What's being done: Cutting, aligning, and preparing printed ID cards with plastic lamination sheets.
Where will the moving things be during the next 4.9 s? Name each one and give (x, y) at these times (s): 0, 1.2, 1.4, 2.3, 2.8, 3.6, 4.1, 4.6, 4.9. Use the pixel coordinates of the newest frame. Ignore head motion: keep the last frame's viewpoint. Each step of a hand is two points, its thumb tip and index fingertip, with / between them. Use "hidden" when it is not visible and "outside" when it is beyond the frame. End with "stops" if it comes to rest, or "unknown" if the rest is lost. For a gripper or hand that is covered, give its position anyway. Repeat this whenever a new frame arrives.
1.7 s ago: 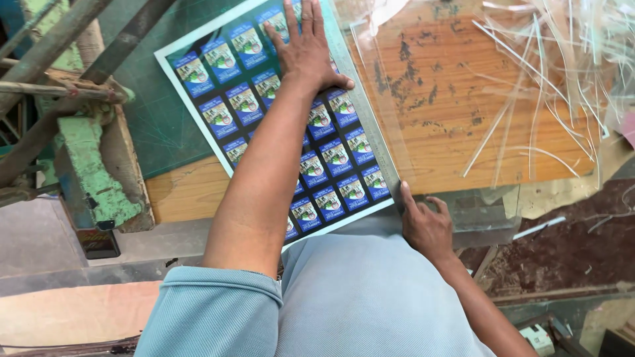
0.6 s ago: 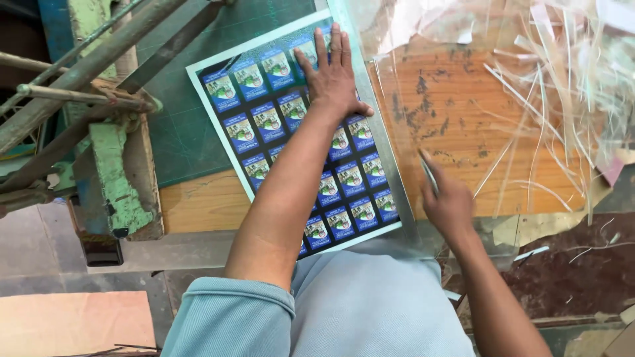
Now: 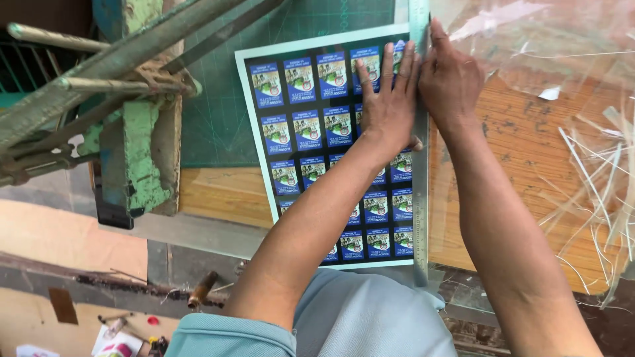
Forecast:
dark blue printed ID card sheet: (337, 152) (358, 146) (365, 139) (360, 149) (361, 129) (222, 180) (524, 192) outside (624, 283)
long steel ruler: (421, 139) (431, 127) (443, 115) (470, 151) (483, 145) (511, 186) stops
white craft knife: (430, 35) (502, 290) (492, 282) (488, 304) (489, 287) outside outside outside hidden
left hand: (414, 151)/(415, 54) (331, 208)/(280, 198) (336, 207)/(304, 186) (306, 219)/(301, 217) (303, 191)/(272, 185) outside outside/(473, 356) (498, 306)/(530, 278) (515, 317)/(553, 288)
right hand: (430, 49)/(434, 18) (463, 288)/(504, 266) (469, 270)/(508, 255) (460, 282)/(493, 272) (477, 275)/(506, 261) (444, 303)/(477, 297) outside outside outside

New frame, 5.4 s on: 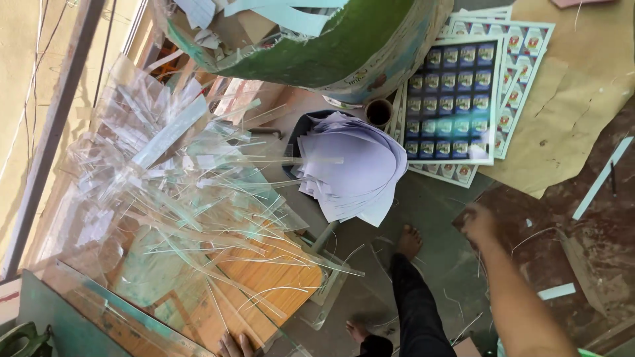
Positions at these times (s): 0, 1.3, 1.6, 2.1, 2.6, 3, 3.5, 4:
long steel ruler: (134, 314) (140, 340) (133, 319) (182, 321) (177, 313) (159, 345) (120, 279) (128, 290)
clear plastic offcut strip: hidden (170, 326) (170, 326) (170, 326) (170, 326) (174, 332) outside outside
left hand: (255, 327)/(229, 314) outside outside (124, 333)/(103, 320) (124, 321)/(98, 304) (118, 309)/(113, 310) outside outside
right hand: (466, 211)/(467, 204) outside outside/(167, 346) (202, 346)/(216, 332) (200, 340)/(206, 310) (177, 347)/(170, 323) (139, 299)/(143, 276) outside

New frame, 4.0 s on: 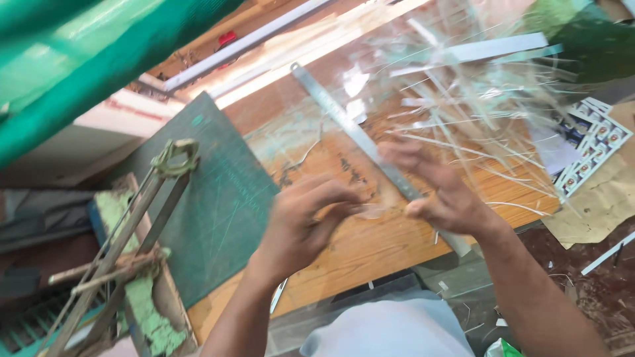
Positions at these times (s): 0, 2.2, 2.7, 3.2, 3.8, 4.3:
pink and blue printed ID card sheet: hidden outside outside outside outside (159, 324)
left hand: (351, 207)/(355, 199) outside outside outside outside outside

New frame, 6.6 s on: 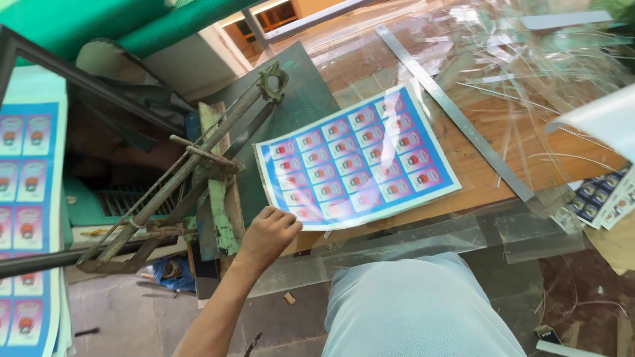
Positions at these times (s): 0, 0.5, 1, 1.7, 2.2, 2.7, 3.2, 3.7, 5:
long steel ruler: (452, 112) (452, 112) (452, 112) (452, 112) (452, 112) (452, 112) (452, 112) (452, 112) (423, 115)
pink and blue printed ID card sheet: (357, 162) (345, 141) (345, 141) (345, 141) (345, 141) (345, 141) (345, 141) (345, 141) (346, 169)
left hand: (289, 231)/(293, 225) (488, 194)/(501, 192) (567, 206)/(585, 217) (616, 309)/(601, 323) outside outside (545, 195)/(533, 175) (543, 203)/(520, 177) (397, 216)/(385, 206)

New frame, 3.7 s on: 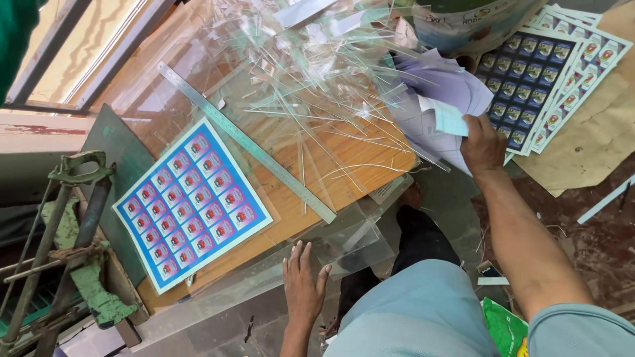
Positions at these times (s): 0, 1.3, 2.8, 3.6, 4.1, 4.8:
long steel ruler: (246, 142) (235, 182) (233, 156) stops
white craft knife: (190, 280) (190, 280) (269, 248) (330, 207) (329, 209) (324, 213)
pink and blue printed ID card sheet: (192, 203) (178, 262) (123, 271) (106, 269) outside (28, 302)
white lamination backing paper: (443, 114) hidden (341, 168) stops
left hand: (328, 266)/(307, 243) (208, 312)/(197, 305) (186, 312)/(195, 309) (92, 315)/(97, 314) outside (28, 353)/outside
right hand: (468, 129)/(463, 119) (283, 251)/(288, 239) (209, 288)/(194, 270) (282, 226)/(291, 214) (279, 227)/(289, 225) (272, 232)/(279, 223)

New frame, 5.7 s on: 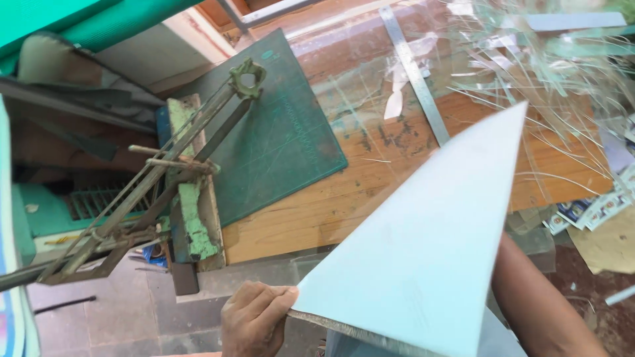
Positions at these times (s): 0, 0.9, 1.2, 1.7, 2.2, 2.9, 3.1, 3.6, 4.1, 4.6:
long steel ruler: (419, 89) (494, 129) (418, 137) (407, 139) (403, 132) (401, 141) stops
white craft knife: hidden (526, 214) (464, 222) (449, 223) (449, 224) (450, 237) stops
pink and blue printed ID card sheet: (427, 253) (317, 190) (330, 191) (336, 179) (354, 163) stops
left hand: (287, 299)/(291, 291) (248, 254)/(245, 260) (260, 244)/(258, 252) (262, 230)/(258, 237) (376, 166)/(360, 135) (407, 160)/(384, 105) stops
right hand: (456, 177)/(468, 168) (501, 198)/(511, 195) (442, 216)/(454, 204) (434, 222)/(447, 207) (435, 221)/(445, 207) (434, 232)/(443, 218) stops

